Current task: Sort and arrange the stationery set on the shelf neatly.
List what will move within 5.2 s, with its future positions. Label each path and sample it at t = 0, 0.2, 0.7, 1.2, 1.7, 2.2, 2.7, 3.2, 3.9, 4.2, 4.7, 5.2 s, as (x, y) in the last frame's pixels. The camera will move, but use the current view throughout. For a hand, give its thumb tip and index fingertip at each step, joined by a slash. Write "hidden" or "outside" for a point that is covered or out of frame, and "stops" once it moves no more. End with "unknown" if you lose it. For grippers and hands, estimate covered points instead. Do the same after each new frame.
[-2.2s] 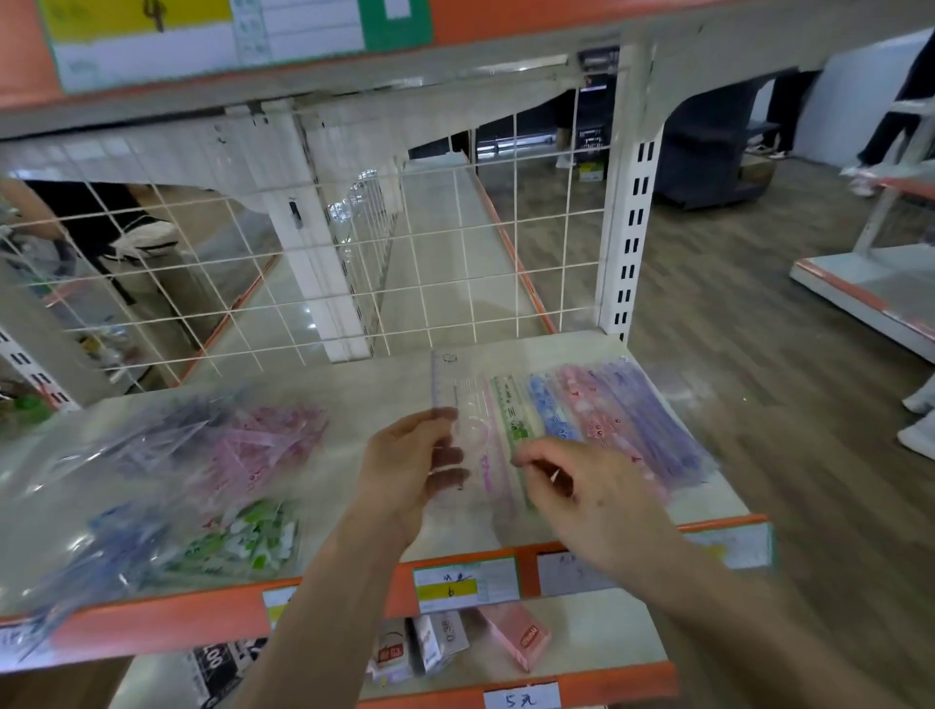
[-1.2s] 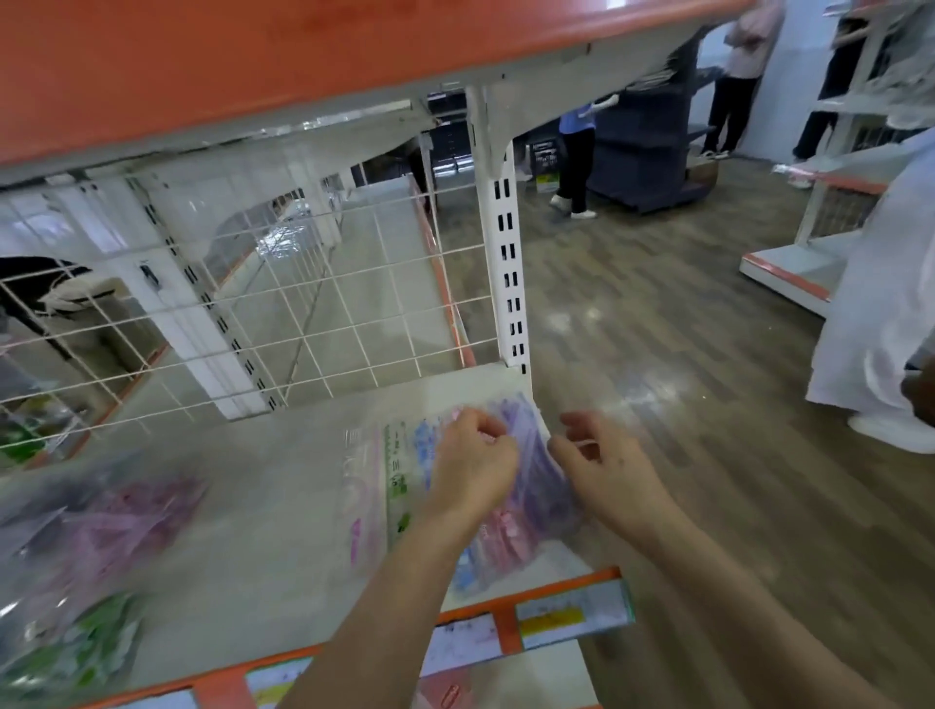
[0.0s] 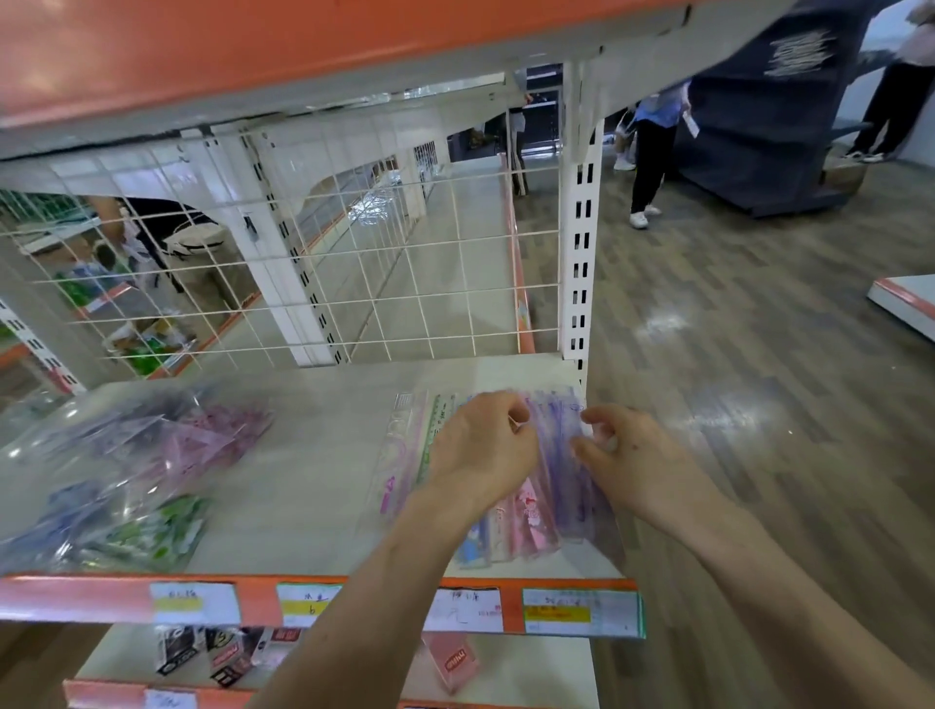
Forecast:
bunch of pink set squares: (205, 443) (205, 443) (205, 443) (205, 443) (205, 443) (206, 443) (238, 429) (236, 430) (271, 388) (258, 382) (195, 402) (201, 405)
stack of purple rulers: (570, 465) (561, 464) (554, 446) stops
left hand: (526, 419)/(536, 419) (490, 419)/(498, 418) (319, 443)/(334, 428) (182, 449)/(206, 436) (78, 474)/(95, 462) (99, 481)/(114, 454) (174, 469)/(197, 446) (178, 458)/(196, 431) (171, 428)/(196, 428) (166, 382)/(174, 385) (180, 400)/(192, 391) (187, 412)/(201, 401)
right hand: (575, 429)/(578, 405) (543, 426)/(540, 407) (354, 474)/(355, 460) (231, 487)/(246, 470) (194, 498)/(214, 478) (157, 456)/(244, 394) (195, 443)/(235, 409) (180, 442)/(223, 422) (236, 374)/(244, 336) (220, 382)/(239, 354) (213, 379)/(246, 363) (234, 388)/(240, 385)

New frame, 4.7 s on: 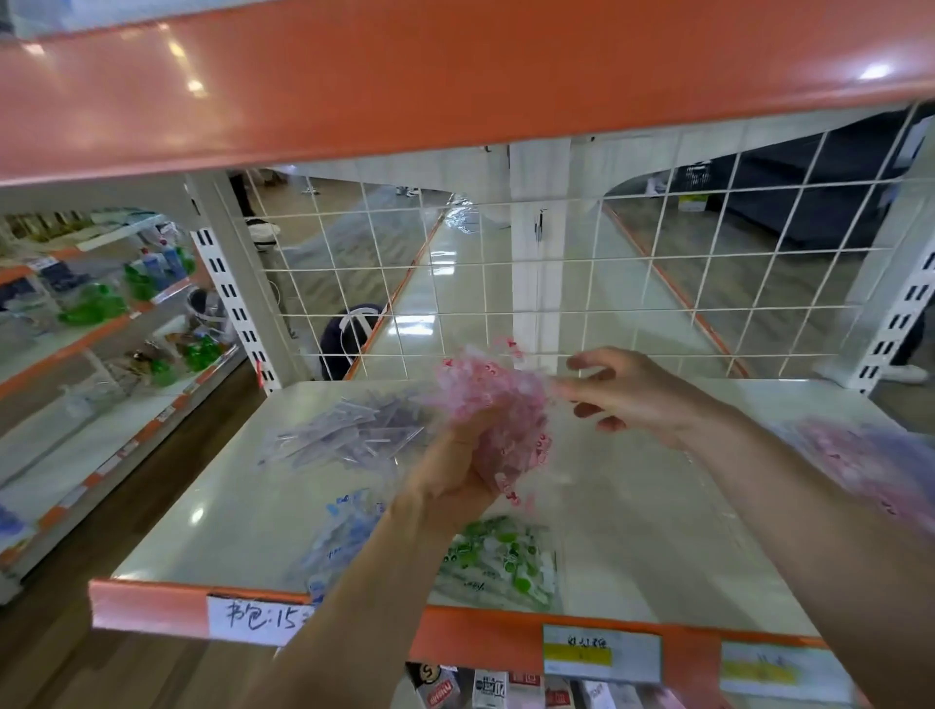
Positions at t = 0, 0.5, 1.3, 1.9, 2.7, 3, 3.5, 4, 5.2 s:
bunch of pink set squares: (497, 412) (503, 415) (258, 392) (199, 401) (298, 399) (365, 397) (498, 419) (505, 425) (475, 412)
pile of purple set squares: (351, 433) (351, 433) (374, 428) (302, 434) stops
pile of blue set squares: (339, 538) (339, 538) (339, 538) (338, 550) (287, 532) stops
pile of green set squares: (497, 558) (497, 558) (497, 558) (497, 558) (462, 560) (403, 562) (449, 577) stops
left hand: (520, 411)/(535, 400) (532, 424)/(541, 412) (275, 389)/(299, 364) (200, 412)/(248, 384) (301, 407)/(329, 389) (376, 406)/(399, 393) (516, 439)/(524, 425) (535, 443)/(532, 432) (500, 430)/(511, 414)
right hand: (544, 389)/(557, 372) (553, 400)/(551, 396) (343, 438)/(399, 401) (340, 492)/(375, 444) (444, 567)/(468, 517) (408, 547)/(431, 495) (532, 434)/(537, 449) (560, 415)/(561, 420) (531, 462)/(516, 451)

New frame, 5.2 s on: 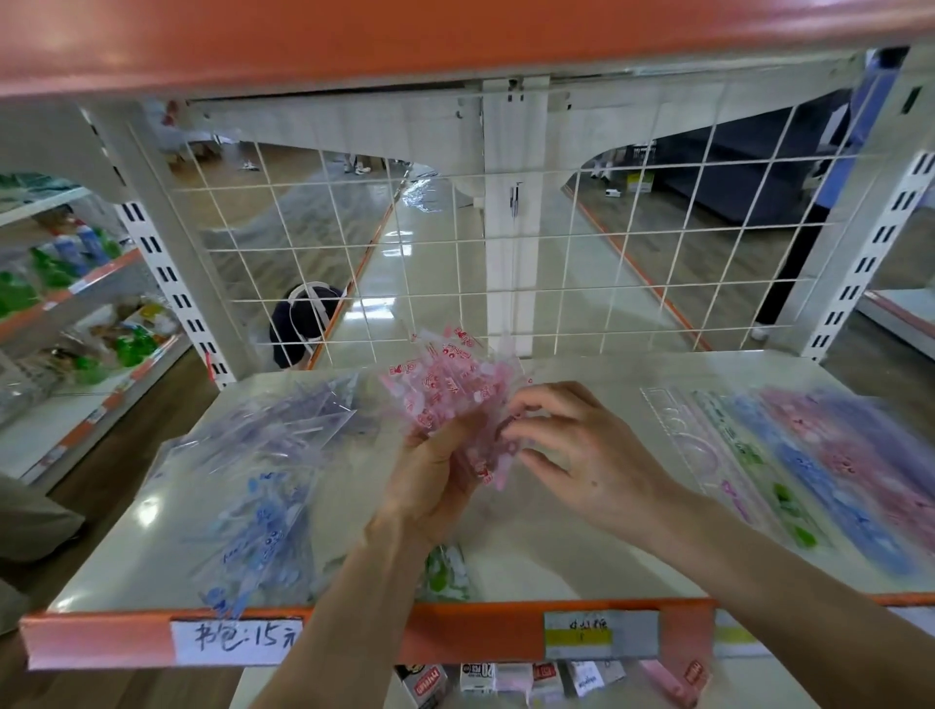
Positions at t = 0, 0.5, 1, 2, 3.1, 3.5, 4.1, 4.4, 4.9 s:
bunch of pink set squares: (456, 398) (474, 410) (419, 405) (427, 397) (439, 394) (429, 394) (439, 394) (459, 393) (477, 406)
pink set square in clear sleeve: hidden hidden (517, 378) (557, 386) hidden hidden hidden hidden hidden
pink set square in clear sleeve: hidden hidden hidden hidden (539, 387) (563, 370) (583, 389) stops
left hand: (487, 416)/(494, 398) (511, 438)/(507, 399) (464, 409)/(458, 387) (471, 410)/(464, 385) (474, 406)/(480, 400) (470, 411)/(471, 397) (478, 412)/(475, 393) (497, 422)/(496, 398) (483, 401)/(509, 404)
right hand: (520, 447)/(503, 437) (558, 386)/(511, 370) (559, 354)/(548, 363) (586, 391)/(599, 388) (587, 383)/(586, 382) (599, 367)/(597, 372) (614, 400)/(627, 397) (514, 350)/(508, 345) (478, 301)/(477, 305)

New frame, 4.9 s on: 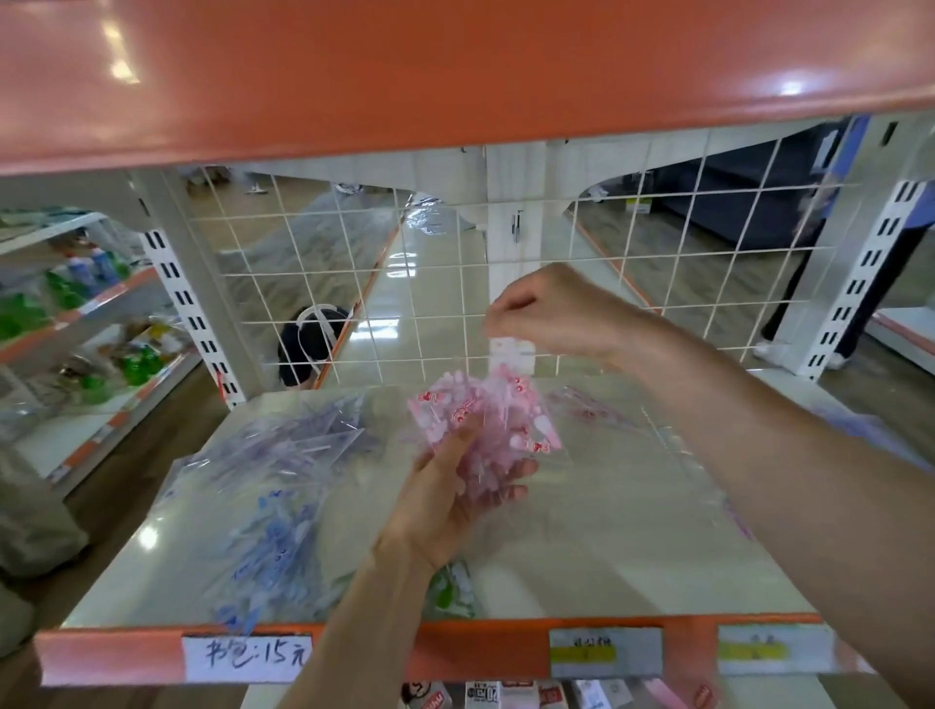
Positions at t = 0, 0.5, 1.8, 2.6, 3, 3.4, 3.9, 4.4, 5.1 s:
bunch of pink set squares: (482, 424) (432, 422) (478, 394) (462, 397) (489, 398) (505, 409) (516, 427) (502, 423) (443, 397)
pink set square in clear sleeve: (508, 358) (534, 403) (567, 429) (579, 403) hidden hidden hidden hidden hidden
pink set square in clear sleeve: hidden hidden hidden hidden hidden hidden (578, 469) (567, 492) (526, 415)
left hand: (488, 419)/(513, 422) (448, 408)/(466, 404) (508, 389)/(515, 387) (493, 384)/(496, 380) (527, 411)/(532, 398) (520, 397)/(538, 403) (511, 401)/(540, 424) (542, 431)/(542, 426) (480, 392)/(482, 395)
right hand: (483, 323)/(482, 328) (594, 425)/(587, 415) (584, 456)/(575, 422) (623, 405)/(618, 399) (552, 390)/(550, 405) (570, 393)/(574, 381) (573, 392)/(566, 393) (539, 417)/(541, 399) (536, 433)/(540, 412)

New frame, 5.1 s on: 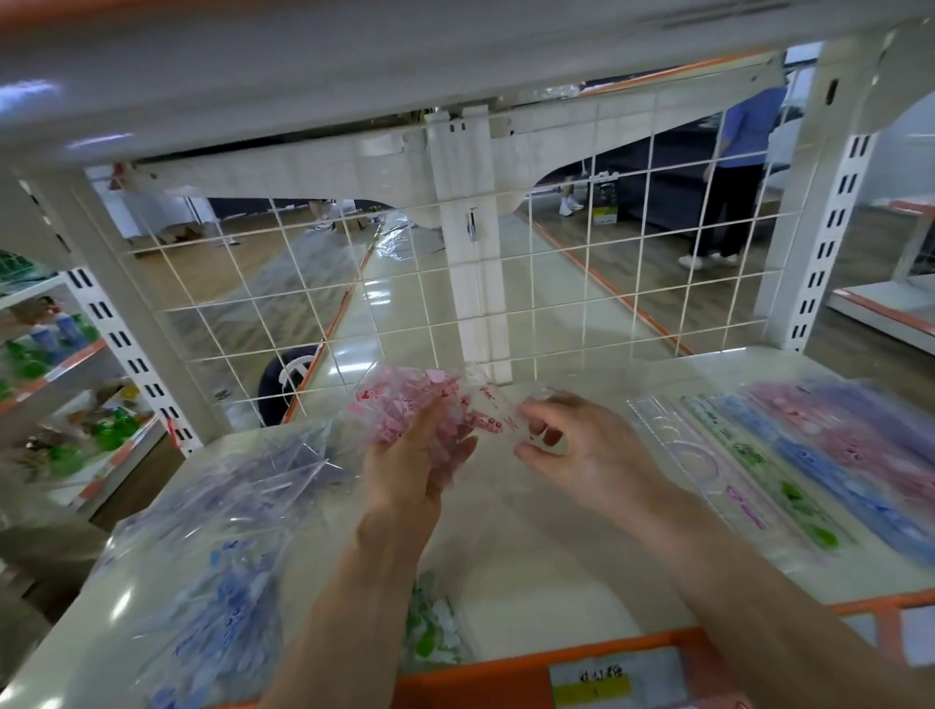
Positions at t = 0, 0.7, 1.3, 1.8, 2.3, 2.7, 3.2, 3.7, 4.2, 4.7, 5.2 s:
bunch of pink set squares: (409, 412) (419, 414) (425, 403) (432, 403) (426, 404) (424, 405) (428, 417) (311, 429) (345, 425) (354, 423) (347, 418)
pink set square in clear sleeve: (491, 414) (556, 405) (569, 411) stops
pink set square in clear sleeve: hidden hidden hidden hidden hidden hidden hidden (431, 405) (452, 427) hidden hidden
left hand: (450, 403)/(452, 405) (428, 392)/(449, 393) (452, 412)/(458, 421) (446, 402)/(458, 387) (443, 410)/(452, 401) (428, 401)/(456, 398) (447, 417)/(463, 408) (332, 423)/(339, 421) (359, 423)/(367, 416) (370, 421)/(382, 412) (376, 428)/(390, 418)
right hand: (516, 440)/(519, 417) (577, 399)/(598, 400) (453, 439)/(474, 428) (515, 374)/(506, 381) (500, 389)/(499, 374) (462, 431)/(468, 415) (493, 445)/(473, 403) (470, 392)/(480, 387) (480, 402)/(475, 388) (384, 461)/(406, 475) (402, 433)/(409, 447)

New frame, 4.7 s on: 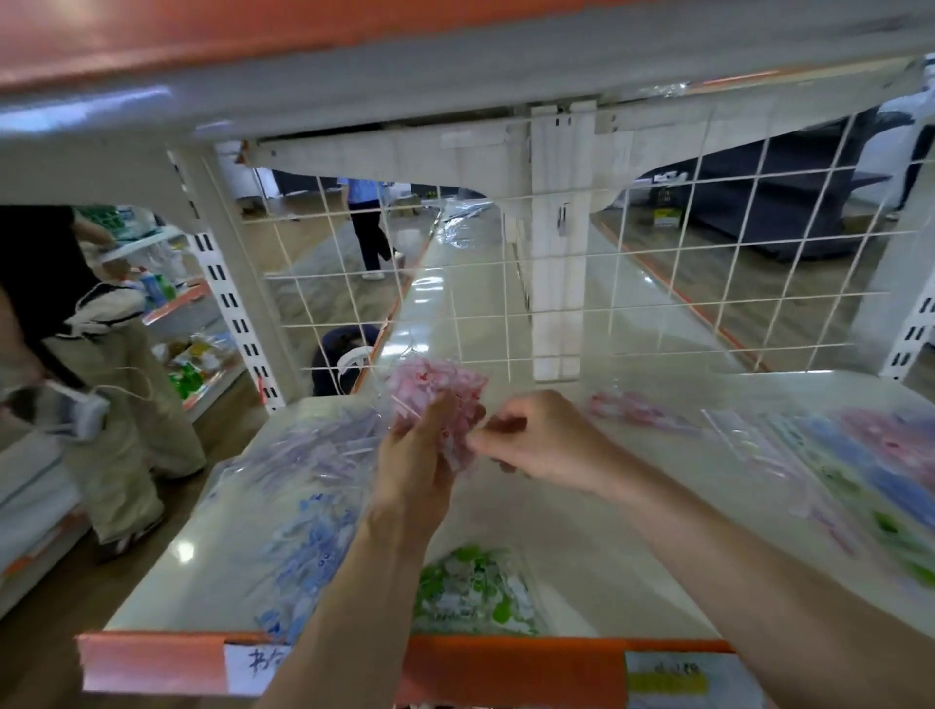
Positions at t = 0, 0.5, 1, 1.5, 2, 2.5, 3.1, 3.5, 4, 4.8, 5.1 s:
bunch of pink set squares: (435, 399) (431, 394) (447, 394) (453, 398) (474, 403) (461, 400) (467, 399) (462, 403) (471, 411) (484, 407) (470, 405)
pink set square in clear sleeve: hidden (481, 428) (508, 408) (570, 361) (625, 404) (640, 408) (640, 408) (640, 408) hidden hidden hidden
pink set square in clear sleeve: hidden hidden hidden hidden hidden hidden (507, 398) (507, 410) (629, 400) (618, 406) (613, 408)
pink set square in clear sleeve: hidden hidden hidden hidden hidden hidden hidden hidden hidden (498, 370) (519, 382)
left hand: (451, 399)/(460, 393) (456, 407)/(470, 398) (467, 400)/(478, 390) (471, 401)/(484, 390) (492, 411)/(503, 395) (469, 398)/(499, 392) (483, 399)/(493, 390) (477, 398)/(492, 395) (479, 404)/(497, 394) (502, 405)/(514, 399) (476, 386)/(495, 388)
right hand: (465, 438)/(484, 454) (483, 414)/(488, 428) (510, 390)/(504, 390) (616, 380)/(612, 365) (648, 413)/(678, 418) (473, 443)/(489, 412) (540, 406)/(521, 418) (524, 427)/(526, 396) (672, 405)/(672, 396) (500, 364)/(492, 353) (527, 364)/(515, 355)

